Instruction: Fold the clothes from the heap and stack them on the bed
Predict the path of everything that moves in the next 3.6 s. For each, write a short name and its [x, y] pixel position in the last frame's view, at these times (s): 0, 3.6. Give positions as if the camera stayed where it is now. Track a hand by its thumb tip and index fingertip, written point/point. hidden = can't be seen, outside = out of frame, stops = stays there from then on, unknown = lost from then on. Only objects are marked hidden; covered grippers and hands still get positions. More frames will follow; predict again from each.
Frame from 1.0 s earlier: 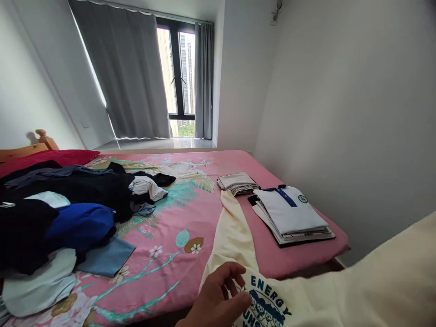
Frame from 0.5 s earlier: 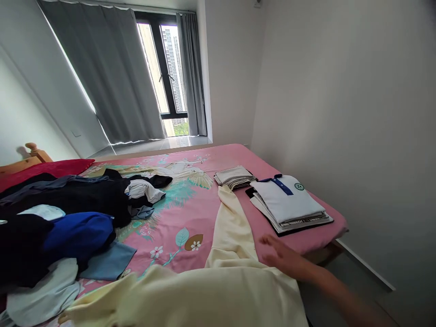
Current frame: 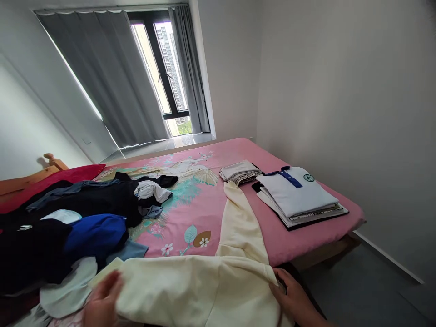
cream sweatshirt: [218, 289] [208, 256]
right hand: [270, 281]/[265, 272] [269, 266]/[258, 263]

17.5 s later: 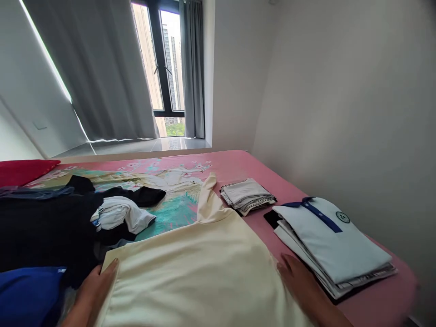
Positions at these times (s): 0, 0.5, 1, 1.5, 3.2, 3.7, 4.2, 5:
cream sweatshirt: [198, 286] [206, 291] [218, 299] [206, 273] [200, 282] [201, 304] stops

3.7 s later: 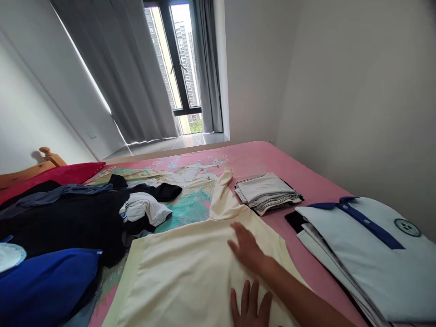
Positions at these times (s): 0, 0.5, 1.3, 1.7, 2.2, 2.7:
left hand: [279, 316]/[270, 293] outside/[272, 305] outside/[133, 321] [150, 302]/[152, 283] [170, 271]/[171, 254] [185, 298]/[186, 273]

